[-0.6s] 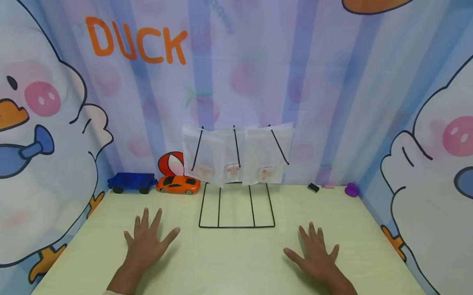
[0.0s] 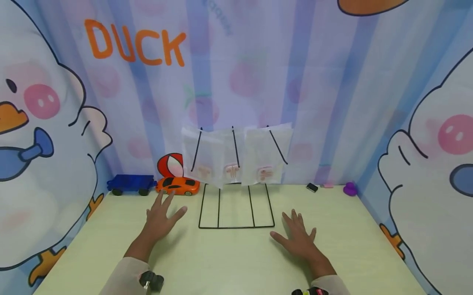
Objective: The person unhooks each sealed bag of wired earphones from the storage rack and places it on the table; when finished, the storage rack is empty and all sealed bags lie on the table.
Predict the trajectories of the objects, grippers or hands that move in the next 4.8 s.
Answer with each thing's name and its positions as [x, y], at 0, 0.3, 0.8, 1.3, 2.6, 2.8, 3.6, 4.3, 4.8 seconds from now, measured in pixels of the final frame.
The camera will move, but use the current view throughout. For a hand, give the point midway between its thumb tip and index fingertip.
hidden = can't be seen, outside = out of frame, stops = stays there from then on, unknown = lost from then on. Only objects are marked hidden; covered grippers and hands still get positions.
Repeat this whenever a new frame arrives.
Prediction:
white sealed earphone bag: [203, 157] [203, 157] [203, 157] [203, 157] [203, 161] [203, 161] [201, 167] [200, 173] [198, 176]
left hand: [184, 196] [188, 186] [189, 175] [194, 165] [203, 174] [204, 177] [203, 181] [200, 187] [198, 191]

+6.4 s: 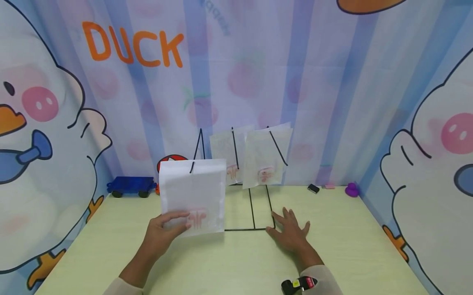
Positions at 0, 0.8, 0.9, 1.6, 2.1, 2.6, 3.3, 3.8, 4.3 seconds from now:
white sealed earphone bag: [193, 197] [190, 204] [189, 205] [183, 213] [174, 220] [168, 223] [167, 227] stops
left hand: [192, 213] [190, 222] [190, 223] [181, 228] [172, 228] [165, 227] stops

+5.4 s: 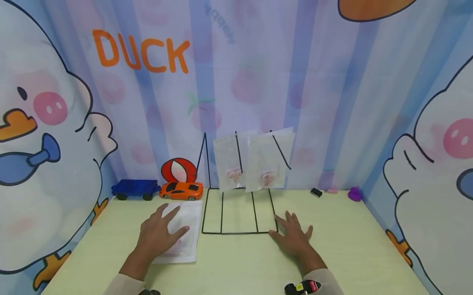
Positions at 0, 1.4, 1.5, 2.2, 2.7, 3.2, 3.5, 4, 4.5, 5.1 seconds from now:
white sealed earphone bag: [233, 161] [233, 161] [233, 161] [233, 161] [234, 162] [234, 165] [234, 169] [233, 175] [231, 179] [231, 184]
left hand: [188, 213] [227, 186] [228, 184] [236, 182] [239, 182] [233, 183] [232, 185] [231, 190] [228, 195] [226, 200]

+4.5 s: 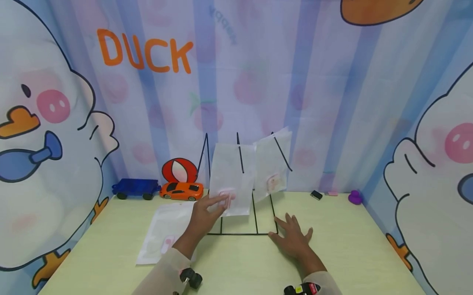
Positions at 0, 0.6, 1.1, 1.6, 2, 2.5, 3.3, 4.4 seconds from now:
white sealed earphone bag: [232, 180] [231, 185] [232, 189] [234, 193] [234, 197] [235, 202] [233, 212] [194, 221]
left hand: [228, 196] [226, 201] [226, 205] [227, 211] [227, 215] [228, 220] [225, 228] [186, 229]

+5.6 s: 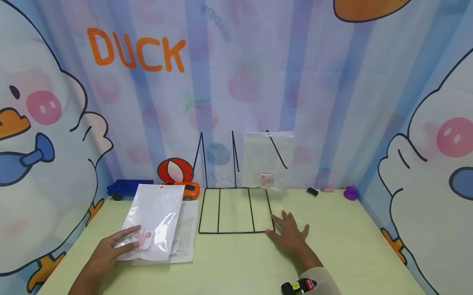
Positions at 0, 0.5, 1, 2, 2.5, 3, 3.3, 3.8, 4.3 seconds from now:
white sealed earphone bag: [152, 222] [135, 223] [131, 226] [121, 231] [121, 233] [121, 233] [120, 234] stops
left hand: [149, 226] [132, 225] unknown

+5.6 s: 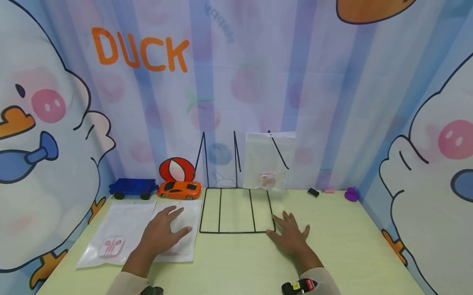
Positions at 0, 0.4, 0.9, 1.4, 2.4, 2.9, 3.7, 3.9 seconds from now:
left hand: [191, 213] [205, 211] [221, 211] [228, 216] stops
right hand: [268, 216] [268, 216] [267, 216] [267, 216] [267, 216] [270, 213] [276, 188] [276, 185]

